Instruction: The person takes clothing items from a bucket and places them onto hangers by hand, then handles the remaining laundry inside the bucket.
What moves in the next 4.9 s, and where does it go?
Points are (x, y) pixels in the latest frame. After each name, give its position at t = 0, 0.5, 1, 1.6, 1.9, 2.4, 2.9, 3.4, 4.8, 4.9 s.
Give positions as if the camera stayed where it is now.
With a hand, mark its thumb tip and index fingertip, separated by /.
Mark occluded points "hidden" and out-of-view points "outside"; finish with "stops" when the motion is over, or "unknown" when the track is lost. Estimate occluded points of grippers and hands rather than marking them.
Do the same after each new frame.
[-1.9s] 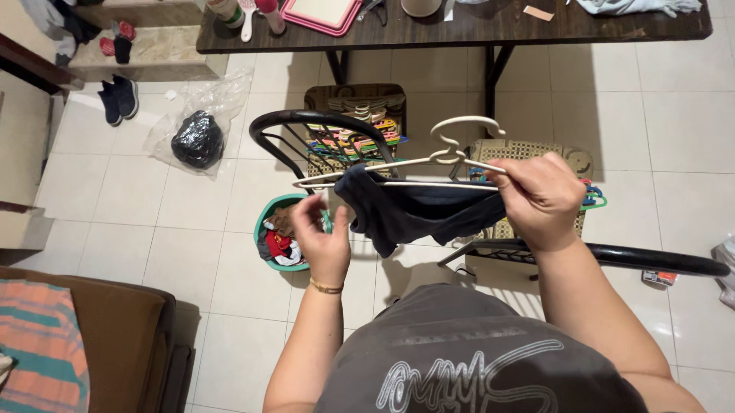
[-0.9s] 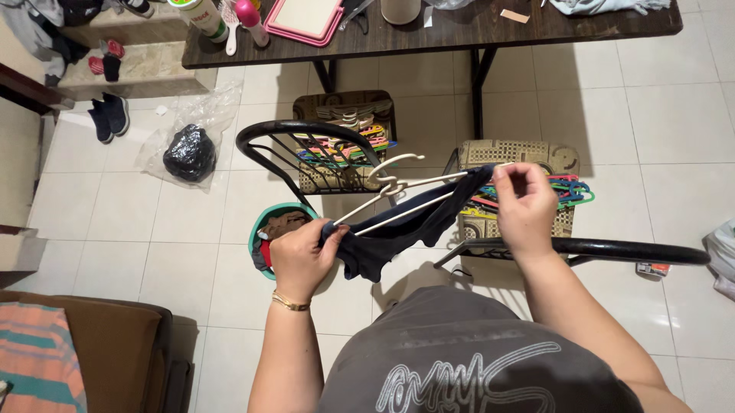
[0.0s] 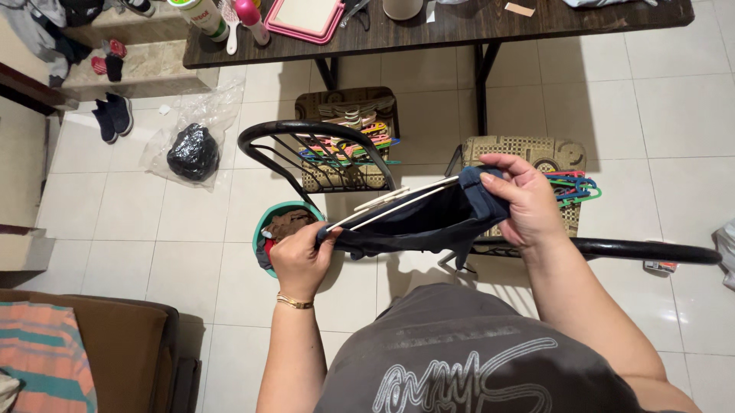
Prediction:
white plastic hanger: (396, 203) (403, 206) (405, 211) (409, 213) (405, 210) (420, 190) (511, 209) (613, 266) (553, 143) (542, 153)
navy blue sports bra: (419, 227) (419, 233) (414, 227) (411, 236) (405, 234) (418, 220) (443, 235) (530, 276) (578, 233) (572, 237)
left hand: (339, 228)/(331, 227) (346, 232)/(334, 231) (346, 232)/(335, 231) (349, 231)/(340, 231) (350, 223)/(336, 222) (348, 224)/(305, 210) (362, 238)/(361, 227) (403, 261)/(412, 255) (440, 296)/(427, 291) (442, 294)/(430, 289)
right hand: (487, 176)/(486, 160) (488, 172)/(490, 160) (476, 180)/(473, 175) (470, 208)/(474, 173) (460, 206)/(463, 198) (479, 190)/(487, 187) (566, 204)/(575, 209) (691, 271)/(696, 277) (597, 133)/(602, 130) (580, 147)/(585, 146)

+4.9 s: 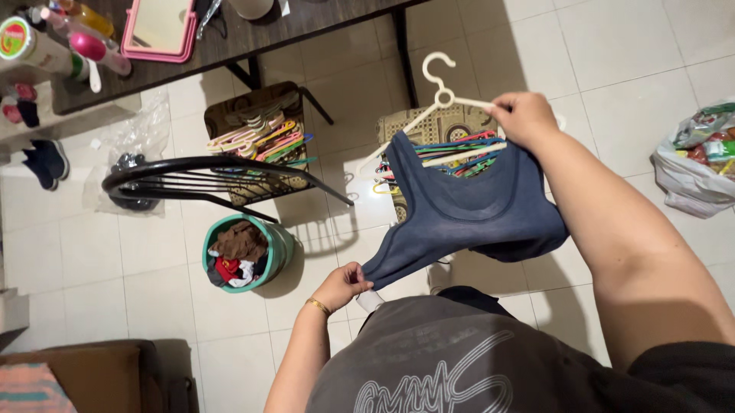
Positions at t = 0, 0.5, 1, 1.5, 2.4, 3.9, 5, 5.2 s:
white plastic hanger: (450, 122) (437, 115) (572, 128) outside (431, 138) hidden hidden hidden
navy blue sports bra: (473, 216) (464, 211) (507, 223) (552, 216) (455, 225) (394, 277) hidden hidden
left hand: (372, 285)/(361, 282) (375, 160)/(354, 127) (409, 190)/(393, 169) (422, 248)/(415, 243) (365, 269)/(369, 269) (263, 283)/(265, 274) (268, 270)/(269, 266) (272, 268)/(273, 264)
right hand: (486, 108)/(494, 105) (485, 102)/(497, 102) (656, 130)/(670, 123) outside (467, 122)/(471, 120) (280, 271)/(281, 259) (279, 244)/(274, 237) (281, 235)/(278, 234)

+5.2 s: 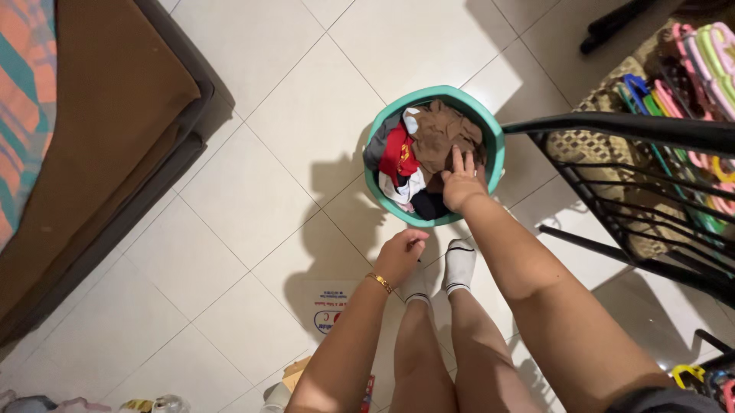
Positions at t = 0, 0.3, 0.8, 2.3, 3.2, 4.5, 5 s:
brown garment: (444, 138) (452, 139) (467, 179) hidden outside hidden hidden
left hand: (423, 245)/(425, 238) (423, 246)/(426, 239) (435, 249)/(434, 235) outside (105, 272)/(122, 249) outside outside/(488, 400)
right hand: (450, 189)/(443, 178) (447, 181)/(450, 167) (484, 203)/(487, 195) outside unknown

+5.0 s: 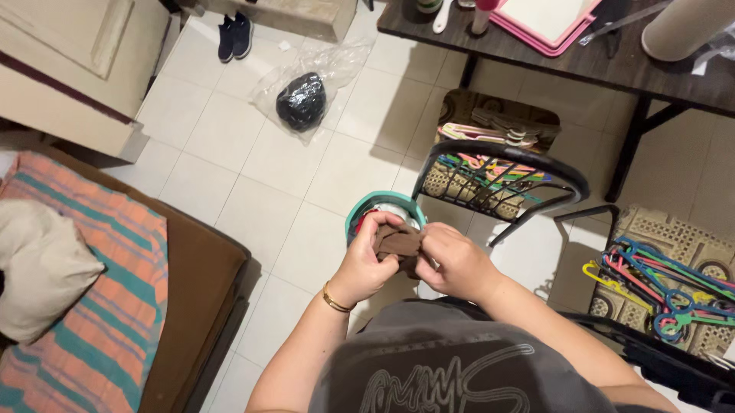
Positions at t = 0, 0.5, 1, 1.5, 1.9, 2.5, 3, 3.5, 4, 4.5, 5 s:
brown garment: (400, 243) (408, 226) (384, 223) (354, 274) (353, 292) (345, 294) (338, 309) (339, 312) (346, 313) (343, 320) (335, 329)
left hand: (395, 257)/(398, 223) (398, 238)/(410, 203) (371, 233)/(396, 200) (350, 254)/(362, 255) (345, 264)/(350, 266) (341, 220)/(342, 213) (335, 281)/(356, 272) (330, 288)/(348, 285) (332, 291)/(356, 287) (331, 301)/(351, 300) (324, 316)/(349, 311)
right hand: (420, 253)/(425, 249) (428, 241)/(431, 238) (393, 245)/(398, 246) (391, 281)/(393, 278) (392, 319)/(402, 284) (364, 334)/(381, 323) (367, 342)/(366, 322) (361, 347)/(367, 329) (360, 341)/(375, 323) (348, 347)/(367, 330) (339, 351)/(362, 334)

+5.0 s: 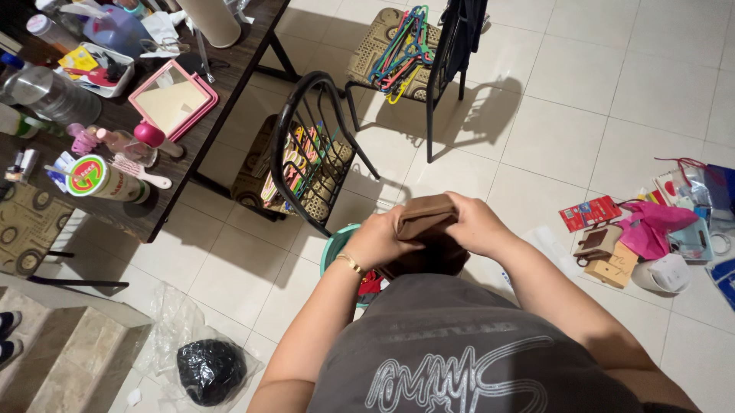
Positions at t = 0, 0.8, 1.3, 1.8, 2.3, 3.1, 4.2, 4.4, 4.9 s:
brown garment: (427, 229) (431, 230) (414, 222) (403, 215) (410, 219) (426, 218) (439, 214) (432, 207) (432, 213)
left hand: (417, 240)/(413, 219) (422, 255)/(422, 247) (404, 211)/(419, 201) (389, 204)/(410, 196) (363, 206)/(375, 192) (350, 219)/(340, 212) (428, 221)/(439, 208) (389, 209)/(394, 188) (380, 215)/(411, 208)
right hand: (444, 222)/(431, 204) (437, 252)/(423, 207) (455, 211)/(462, 194) (426, 227)/(430, 227) (479, 188)/(476, 185) (514, 152)/(501, 152) (484, 193)/(462, 163) (495, 184)/(481, 153) (482, 188)/(466, 154)

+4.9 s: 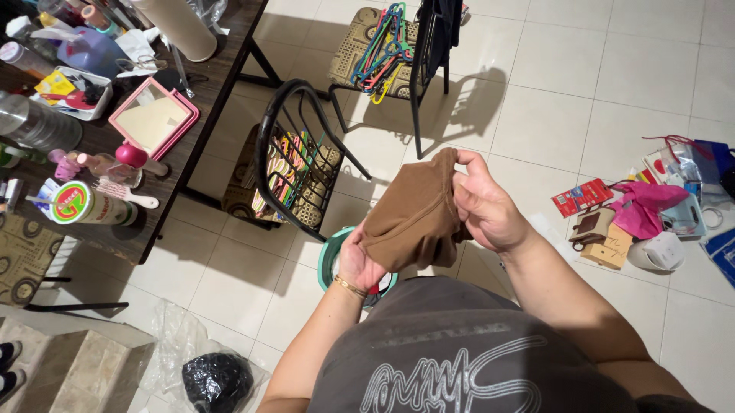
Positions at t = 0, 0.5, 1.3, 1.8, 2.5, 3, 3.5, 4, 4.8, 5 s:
left hand: (366, 220)/(396, 210) (399, 247)/(399, 255) (382, 228)/(395, 229) (389, 238)/(406, 236) (341, 238)/(362, 215) (327, 230)/(320, 221) (319, 224)/(311, 207) (287, 231)/(284, 225) (410, 217)/(410, 207) (401, 218)/(406, 208)
right hand: (460, 187)/(444, 153) (457, 188)/(440, 156) (450, 201)/(432, 167) (457, 196)/(438, 165) (468, 187)/(449, 159) (479, 178)/(462, 155) (488, 174)/(477, 150) (493, 175)/(480, 151) (436, 212)/(425, 184) (428, 223)/(428, 185)

